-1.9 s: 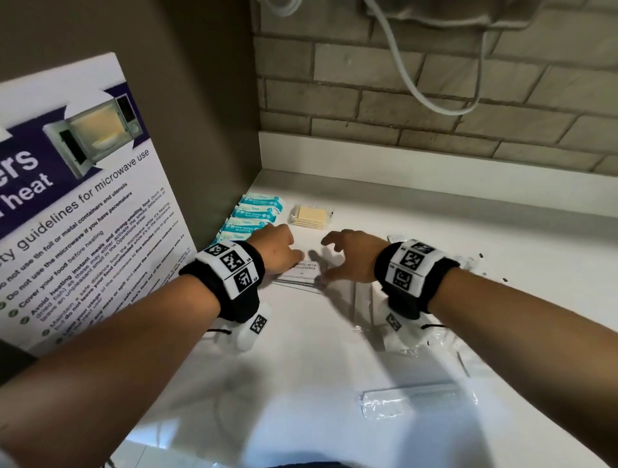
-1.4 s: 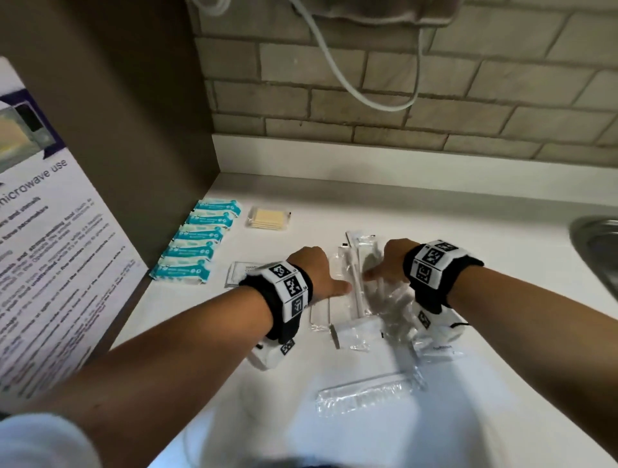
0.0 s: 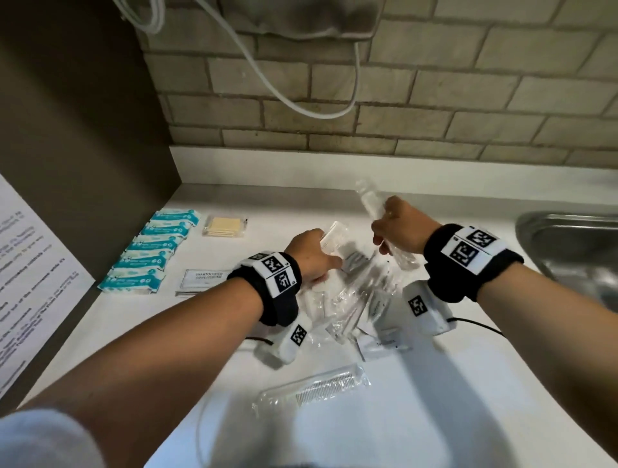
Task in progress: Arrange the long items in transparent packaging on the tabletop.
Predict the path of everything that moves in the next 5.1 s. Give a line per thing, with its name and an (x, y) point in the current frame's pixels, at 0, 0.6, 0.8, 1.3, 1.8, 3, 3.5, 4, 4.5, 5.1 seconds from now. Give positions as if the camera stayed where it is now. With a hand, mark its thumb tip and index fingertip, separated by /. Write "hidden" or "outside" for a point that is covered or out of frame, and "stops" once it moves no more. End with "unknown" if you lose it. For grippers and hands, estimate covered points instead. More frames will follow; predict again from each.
comb in clear wrapper: (311, 390) (311, 390) (311, 390) (311, 390) (311, 390) (311, 390) (345, 383) (406, 271) (453, 272) hidden
comb in clear wrapper: (384, 222) (441, 281) (435, 271) (374, 244) (369, 263) (389, 297) (416, 318) (476, 263) (500, 286) hidden
comb in clear wrapper: (328, 249) (357, 251) (340, 248) (289, 253) (285, 245) (301, 266) (352, 255) (402, 244) (447, 261) (421, 262)
left hand: (342, 260)/(331, 252) (368, 273)/(360, 266) (356, 270)/(345, 260) (313, 268)/(293, 274) (303, 265)/(279, 248) (313, 294)/(307, 274) (344, 397)/(332, 371) (427, 260)/(404, 247) (467, 276)/(450, 271) (451, 257)/(422, 275)
right hand: (375, 225)/(379, 218) (418, 277)/(423, 274) (416, 261)/(416, 268) (359, 243)/(361, 248) (354, 254)/(355, 261) (376, 283)/(376, 292) (397, 294)/(401, 301) (456, 261)/(466, 244) (480, 281)/(488, 276) (447, 275)/(426, 253)

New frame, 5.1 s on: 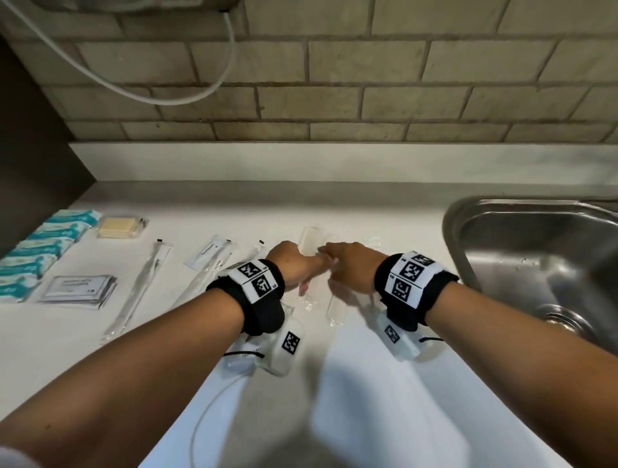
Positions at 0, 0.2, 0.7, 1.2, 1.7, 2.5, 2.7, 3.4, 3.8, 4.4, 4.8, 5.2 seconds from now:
comb in clear wrapper: (309, 261) (301, 264) (316, 278) (304, 285) hidden hidden hidden hidden hidden (304, 275) stops
toothbrush in clear wrapper: hidden hidden hidden hidden (226, 306) (206, 304) (186, 306) (196, 272) stops
toothbrush in clear wrapper: hidden hidden hidden hidden hidden hidden hidden (262, 274) (266, 253) (268, 293) stops
white toothpaste sachet: (207, 253) (207, 253) (207, 253) (207, 253) (207, 244) (207, 228) (196, 215) (198, 247) (204, 269) (238, 321) (237, 311) (236, 301)
white toothpaste sachet: (242, 359) (242, 359) (242, 359) (242, 359) (242, 359) (242, 359) (242, 359) (242, 359) (242, 359) (242, 359) (239, 371) (229, 364)
left hand: (337, 255)/(315, 275) (322, 261)/(306, 268) (320, 266)/(310, 258) (323, 272)/(292, 251) (205, 239)/(203, 232) (197, 238)/(195, 235) (184, 224)/(187, 224) (181, 250)/(191, 244) (187, 277)/(193, 258) (218, 330)/(220, 313) (236, 337)/(230, 311) (222, 311)/(227, 302)
right hand: (333, 275)/(321, 250) (318, 295)/(321, 270) (335, 294)/(337, 267) (338, 298)/(338, 276) (248, 283)/(236, 262) (227, 283)/(220, 278) (203, 276)/(198, 274) (242, 281)/(246, 245) (253, 237)/(259, 225) (259, 344)/(260, 324) (256, 370)/(264, 345) (250, 359)/(239, 347)

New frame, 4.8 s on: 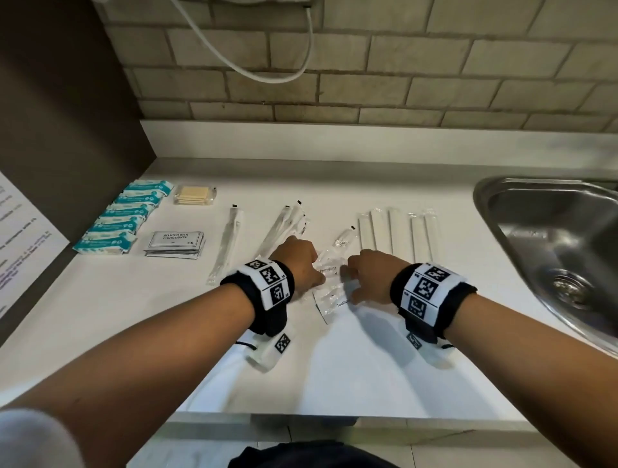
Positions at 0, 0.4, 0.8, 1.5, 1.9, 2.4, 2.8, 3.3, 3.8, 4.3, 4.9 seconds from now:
white toothpaste sachet: (318, 259) (317, 252) (323, 260) (333, 251) (340, 245) (270, 225) (196, 241) (195, 240) (194, 222) (200, 245) (210, 287)
white toothpaste sachet: (331, 302) (328, 294) (339, 290) (353, 301) (350, 271) (276, 231) (201, 246) (200, 245) (200, 227) hidden hidden
white toothpaste sachet: (253, 303) (253, 303) (253, 303) (253, 303) (253, 303) (253, 303) (246, 305) (238, 286) (236, 218) (220, 242) hidden
left hand: (325, 277)/(313, 259) (312, 256)/(314, 250) (320, 265)/(321, 248) (333, 286)/(329, 268) (343, 257)/(342, 243) (264, 236)/(273, 227) (193, 237)/(198, 227) (182, 236)/(207, 220) (179, 218)/(200, 205) (186, 235)/(213, 227) (205, 288)/(214, 279)
right hand: (349, 299)/(350, 282) (348, 287)/(336, 280) (354, 282)/(351, 279) (371, 296)/(365, 295) (374, 268)/(365, 260) (283, 239)/(290, 216) (240, 293)/(228, 296) (229, 290)/(236, 278) (231, 234)/(228, 217) (227, 241)/(218, 216) (222, 295)/(226, 287)

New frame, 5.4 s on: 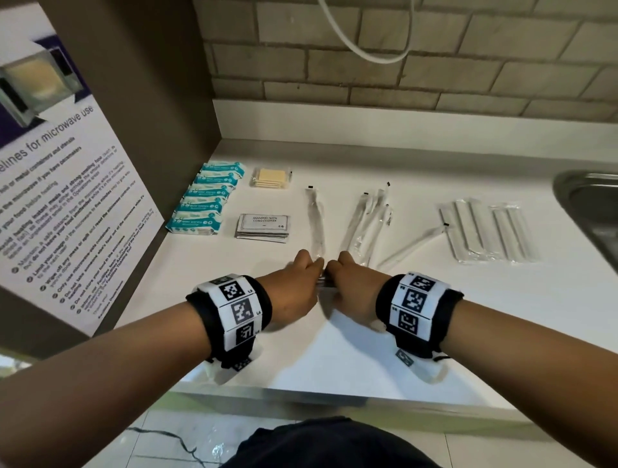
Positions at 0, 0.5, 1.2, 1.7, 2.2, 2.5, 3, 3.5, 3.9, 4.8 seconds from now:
white toothpaste sachet: (325, 279) (330, 282) (328, 273) (325, 276) (321, 267) (303, 213) (274, 189) (274, 196) stops
left hand: (312, 286)/(321, 271) (309, 281)/(307, 286) (311, 288)/(313, 280) (306, 281)/(309, 261) (304, 265)/(302, 252) (289, 212)/(280, 195) (260, 190)/(258, 180) (258, 197)/(262, 189) (267, 209)/(267, 188) (263, 205)/(267, 189)
right hand: (336, 293)/(329, 278) (341, 287)/(338, 280) (334, 285)/(330, 275) (345, 281)/(343, 280) (339, 274)/(334, 261) (322, 229)/(323, 207) (291, 200)/(288, 190) (291, 204)/(292, 200) (287, 208)/(287, 191) (287, 203)/(295, 196)

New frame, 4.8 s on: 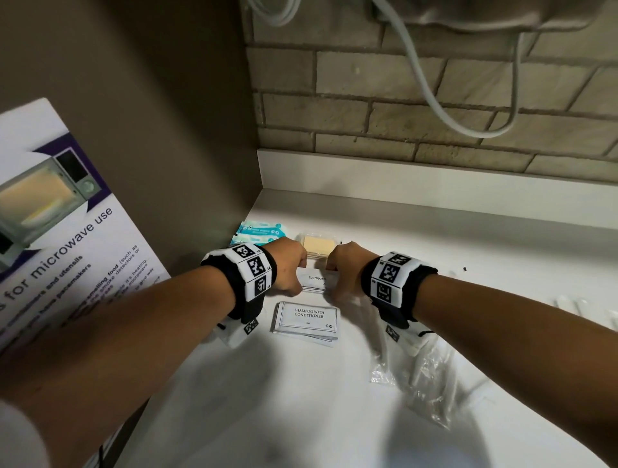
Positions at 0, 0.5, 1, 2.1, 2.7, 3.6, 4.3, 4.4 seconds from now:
toothbrush in clear wrapper: (377, 338) (377, 338) (381, 326) (363, 301) (376, 282) stops
toothbrush in clear wrapper: (433, 343) (433, 343) (426, 340) (392, 308) (396, 317) (403, 282) stops
toothbrush in clear wrapper: (455, 330) (455, 330) (455, 330) (455, 330) (455, 330) (429, 315) (425, 312) (424, 312)
toothbrush in clear wrapper: (500, 410) (500, 410) (500, 410) (500, 410) (512, 412) (497, 350) (495, 342) (497, 344)
left hand: (299, 288)/(302, 263) (339, 273)/(328, 248) (395, 351)/(379, 327) (376, 323)/(375, 291) (436, 310)/(439, 292) (424, 328)/(423, 309) (416, 321)/(419, 306) (416, 321)/(419, 306)
right hand: (329, 290)/(340, 284) (381, 277)/(387, 260) (423, 367)/(422, 330) (398, 339)/(396, 305) (464, 357)/(454, 308) (454, 361)/(444, 313) (454, 353)/(448, 302) (453, 353)/(449, 301)

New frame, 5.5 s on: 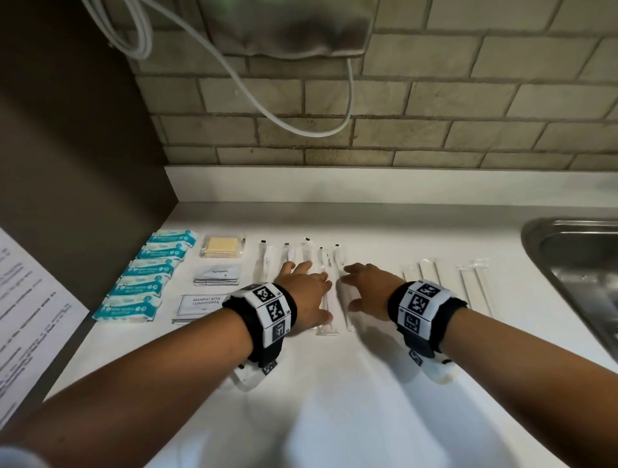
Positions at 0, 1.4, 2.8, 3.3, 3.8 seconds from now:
toothbrush in clear wrapper: (326, 290) (332, 290) (342, 264) stops
toothbrush in clear wrapper: (343, 288) (352, 290) (357, 260) stops
left hand: (334, 313)/(330, 280) (356, 297)/(351, 268) (397, 319)/(371, 310) (390, 318)/(364, 308) (390, 318)/(362, 307)
right hand: (347, 304)/(339, 279) (362, 307)/(354, 269) (422, 317)/(413, 307) (414, 318)/(408, 305) (414, 319)/(407, 305)

